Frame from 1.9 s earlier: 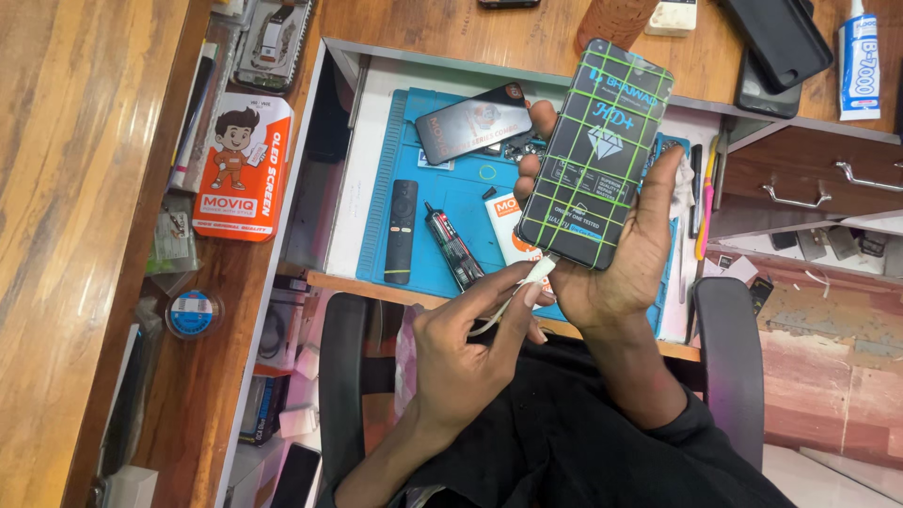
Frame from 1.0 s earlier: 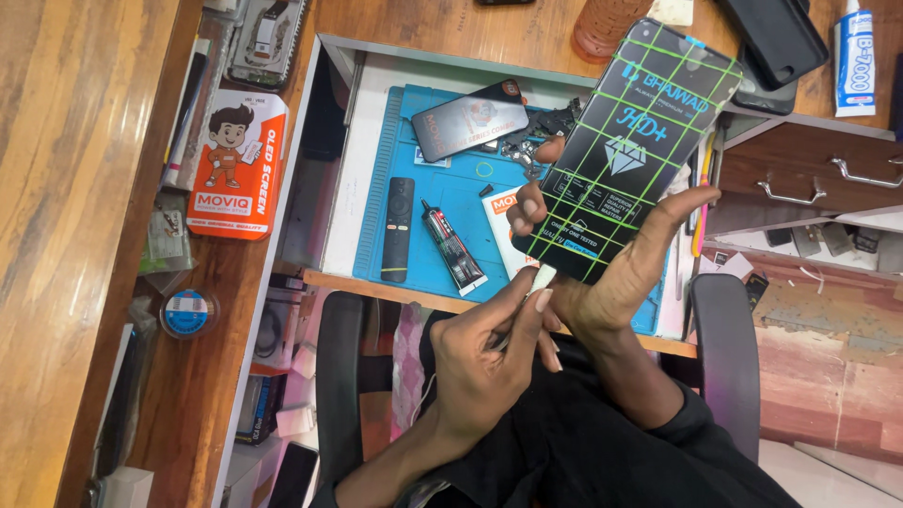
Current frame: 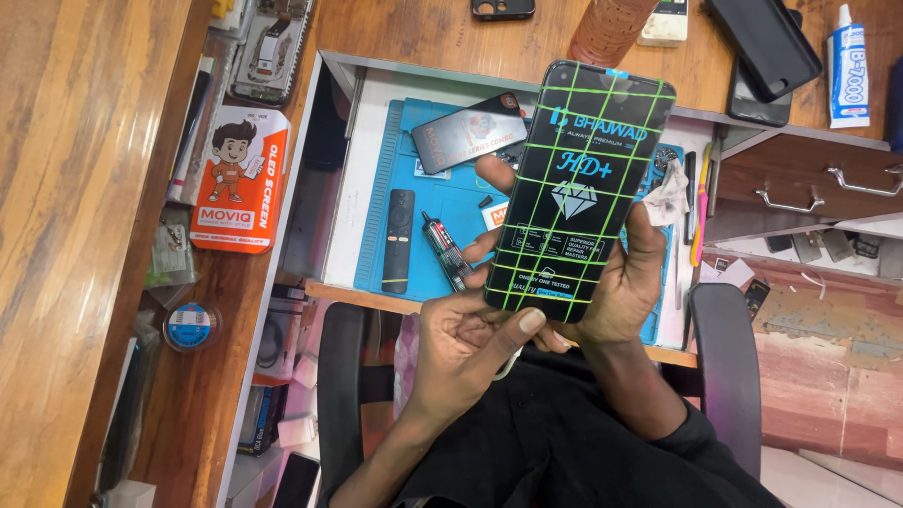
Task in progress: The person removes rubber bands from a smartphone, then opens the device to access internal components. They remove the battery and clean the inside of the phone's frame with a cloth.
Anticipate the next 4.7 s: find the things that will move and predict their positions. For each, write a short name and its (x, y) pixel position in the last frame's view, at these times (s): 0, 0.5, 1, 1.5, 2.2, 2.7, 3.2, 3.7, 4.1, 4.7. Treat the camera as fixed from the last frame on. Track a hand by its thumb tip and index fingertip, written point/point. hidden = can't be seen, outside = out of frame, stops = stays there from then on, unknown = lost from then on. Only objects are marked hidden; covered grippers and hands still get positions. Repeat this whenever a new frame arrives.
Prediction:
white charging cable: (508, 363) (531, 312) (536, 305) (537, 304) (535, 307) (538, 313) stops
left hand: (534, 317)/(548, 319) (543, 321)/(551, 309) (549, 316)/(561, 299) (548, 315)/(557, 292) (546, 319)/(559, 299) (547, 325)/(558, 312) stops
right hand: (655, 203)/(539, 152) (647, 189)/(535, 153) (660, 184)/(544, 138) (680, 183)/(544, 162) (652, 198)/(555, 171) (648, 201)/(588, 193) (646, 183)/(539, 162) (645, 186)/(550, 160) (643, 186)/(551, 160) (641, 206)/(571, 192)

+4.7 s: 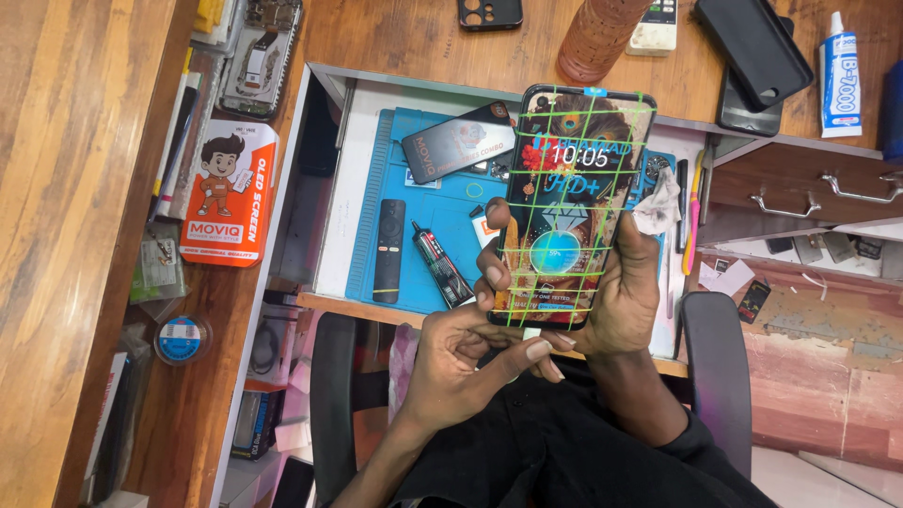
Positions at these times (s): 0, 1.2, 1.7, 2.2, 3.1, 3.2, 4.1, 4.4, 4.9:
black smartphone wrapped in green rubber bands: (571, 209) (575, 211) (569, 206) (572, 206) (574, 215) (576, 217) (587, 240) (594, 249) (597, 249)
white charging cable: (531, 334) (531, 337) (527, 329) (527, 332) (534, 347) (535, 347) (545, 356) stops
left hand: (539, 350)/(551, 333) (544, 353)/(553, 340) (542, 339)/(550, 321) (539, 344)/(550, 327) (550, 363)/(551, 349) (548, 363)/(553, 346) (556, 371)/(552, 341) (558, 374)/(548, 351) (561, 364)/(557, 341)
right hand: (633, 224)/(562, 211) (642, 209)/(542, 186) (566, 239)/(544, 177) (576, 272)/(543, 178) (661, 209)/(554, 169) (666, 214)/(556, 171) (693, 241)/(553, 200) (707, 255)/(559, 198) (720, 291)/(584, 198)

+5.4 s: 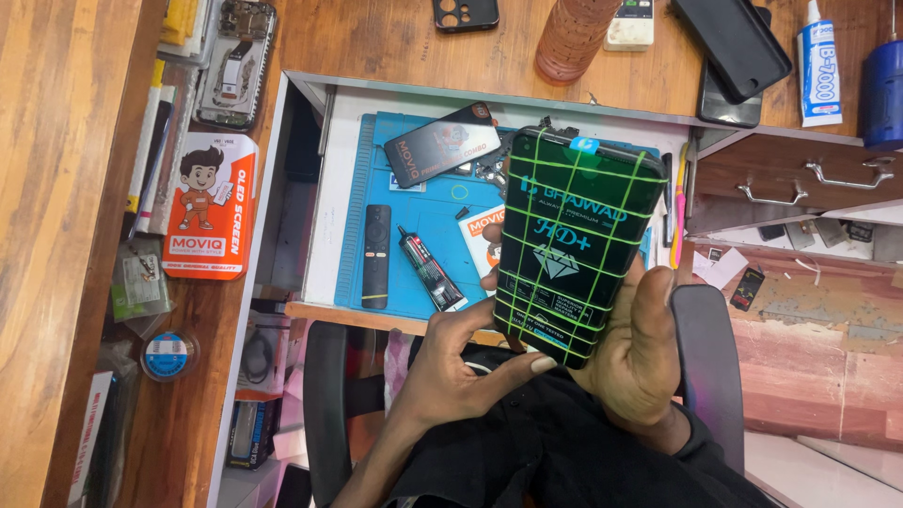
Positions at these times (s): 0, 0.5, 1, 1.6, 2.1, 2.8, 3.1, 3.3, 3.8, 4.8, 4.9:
black smartphone wrapped in green rubber bands: (573, 244) (576, 238) (559, 233) (526, 195) (543, 192) (543, 200) (531, 205) (532, 211) (533, 214) (543, 218) (540, 218)
white charging cable: (523, 371) (514, 392) (488, 410) (427, 362) (425, 416) hidden hidden hidden hidden (470, 377) (469, 376)
left hand: (548, 364)/(545, 335) (549, 365)/(544, 327) (515, 360)/(533, 342) (433, 279)/(525, 369) (492, 295)/(504, 283) (507, 290)/(511, 280) (485, 264)/(488, 282) (491, 271)/(492, 288) (500, 281)/(495, 295) (469, 263)/(508, 287) (466, 262)/(503, 283)
right hand: (668, 270)/(559, 208) (650, 256)/(571, 198) (631, 247)/(560, 160) (532, 236)/(636, 104) (537, 248)/(646, 116) (514, 246)/(636, 115) (517, 256)/(637, 120) (507, 255)/(632, 118) (531, 226)/(626, 117) (546, 214)/(622, 123) (542, 219)/(624, 118)

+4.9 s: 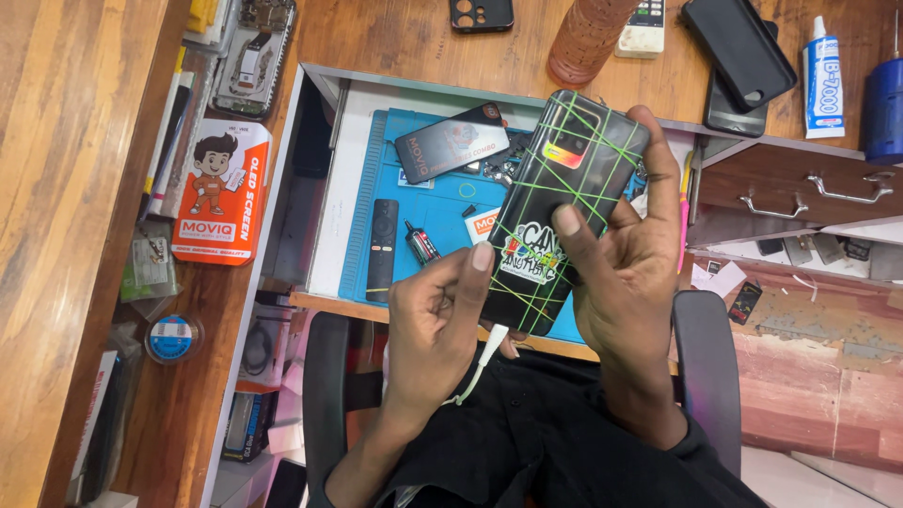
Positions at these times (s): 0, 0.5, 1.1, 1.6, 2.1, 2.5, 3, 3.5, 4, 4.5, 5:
black smartphone wrapped in green rubber bands: (557, 213) (556, 212) (546, 229) (538, 230) (539, 230) (540, 231) (532, 223) (490, 208) (486, 218) (487, 222) (498, 226)
white charging cable: (483, 365) (475, 362) (481, 384) (480, 386) (485, 388) (487, 391) (491, 392) (493, 373) (496, 378) (494, 383) (482, 374)
left hand: (485, 253)/(518, 276) (482, 243)/(484, 290) (509, 251)/(521, 212) (518, 262)/(518, 212) (519, 284)/(518, 215) (516, 279)/(515, 215) (448, 239)/(501, 201) (438, 220)/(481, 168) (444, 232)/(468, 165) (442, 246)/(464, 162) (466, 247)/(473, 159)
right hand: (560, 213)/(642, 118) (562, 222)/(646, 109) (556, 238)/(616, 121) (547, 238)/(606, 122) (549, 255)/(608, 123) (555, 259)/(609, 121) (556, 248)/(588, 120) (509, 260)/(515, 229) (503, 247)/(513, 233) (505, 268)/(511, 239) (508, 284)/(518, 236)

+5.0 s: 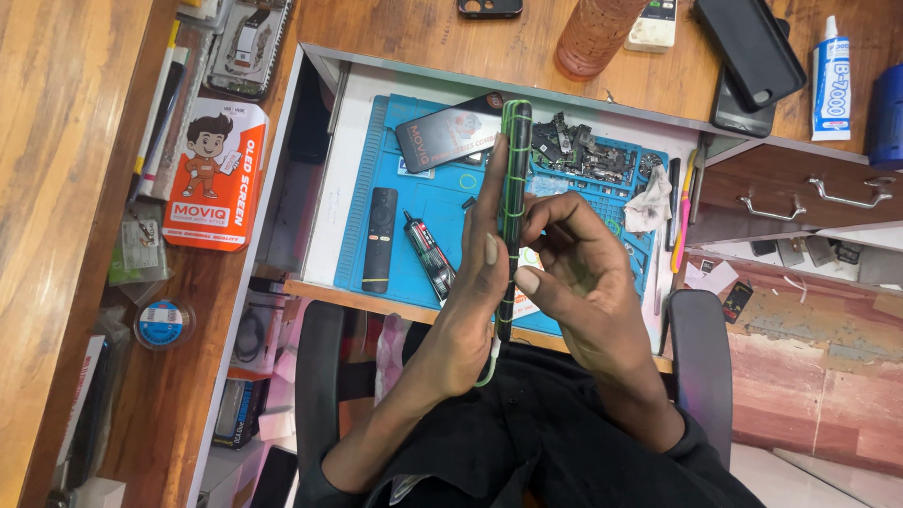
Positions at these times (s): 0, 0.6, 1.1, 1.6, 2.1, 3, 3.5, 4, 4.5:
black smartphone wrapped in green rubber bands: (512, 219) (515, 220) (519, 221) (528, 225) (511, 207) (487, 192) (514, 215) (536, 229) (502, 198)
white charging cable: (491, 368) (487, 366) (485, 378) (490, 378) (501, 386) (479, 377) (455, 398) (465, 403) (477, 388)
left hand: (482, 238)/(489, 150) (481, 246)/(496, 164) (473, 243)/(507, 182) (492, 239)/(520, 158) (472, 222)/(499, 163) (439, 206)/(501, 172) (451, 217)/(497, 169) (476, 239)/(509, 176) (455, 208)/(493, 155)
right hand: (519, 278)/(530, 231) (512, 281)/(526, 235) (512, 260)/(540, 204) (530, 257)/(552, 208) (510, 267)/(527, 187) (628, 210)/(610, 148) (574, 278)/(563, 217) (575, 276)/(574, 212) (572, 241)/(557, 184)

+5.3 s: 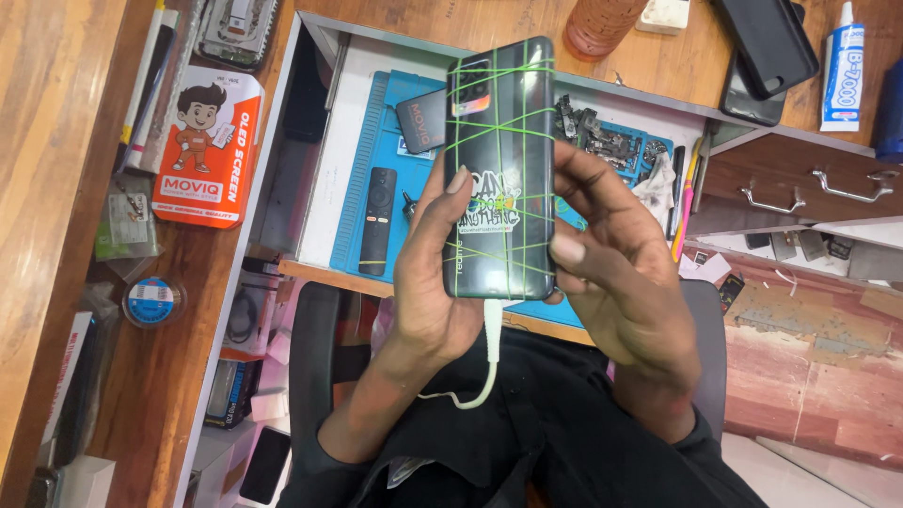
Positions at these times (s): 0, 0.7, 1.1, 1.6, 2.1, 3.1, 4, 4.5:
black smartphone wrapped in green rubber bands: (499, 172) (473, 163) (494, 173) (500, 155) (467, 184) (493, 239) (505, 214) (492, 243)
white charging cable: (492, 370) (533, 350) (521, 352) (510, 293) (471, 331) (474, 379) (455, 389) (441, 395)
green rubber band: hidden hidden hidden (522, 200) (601, 218) hidden hidden hidden
left hand: (456, 182)/(490, 135) (447, 192)/(454, 134) (443, 203)/(442, 143) (507, 198)/(489, 154) (467, 193)/(479, 151) (454, 212)/(505, 183) (517, 287)/(501, 150) (434, 189)/(529, 184)
right hand: (559, 244)/(548, 153) (549, 265)/(537, 162) (568, 237)/(588, 162) (522, 211)/(537, 198) (607, 223)/(578, 236) (541, 188)/(542, 170) (525, 210)/(536, 202) (527, 216)/(540, 205)

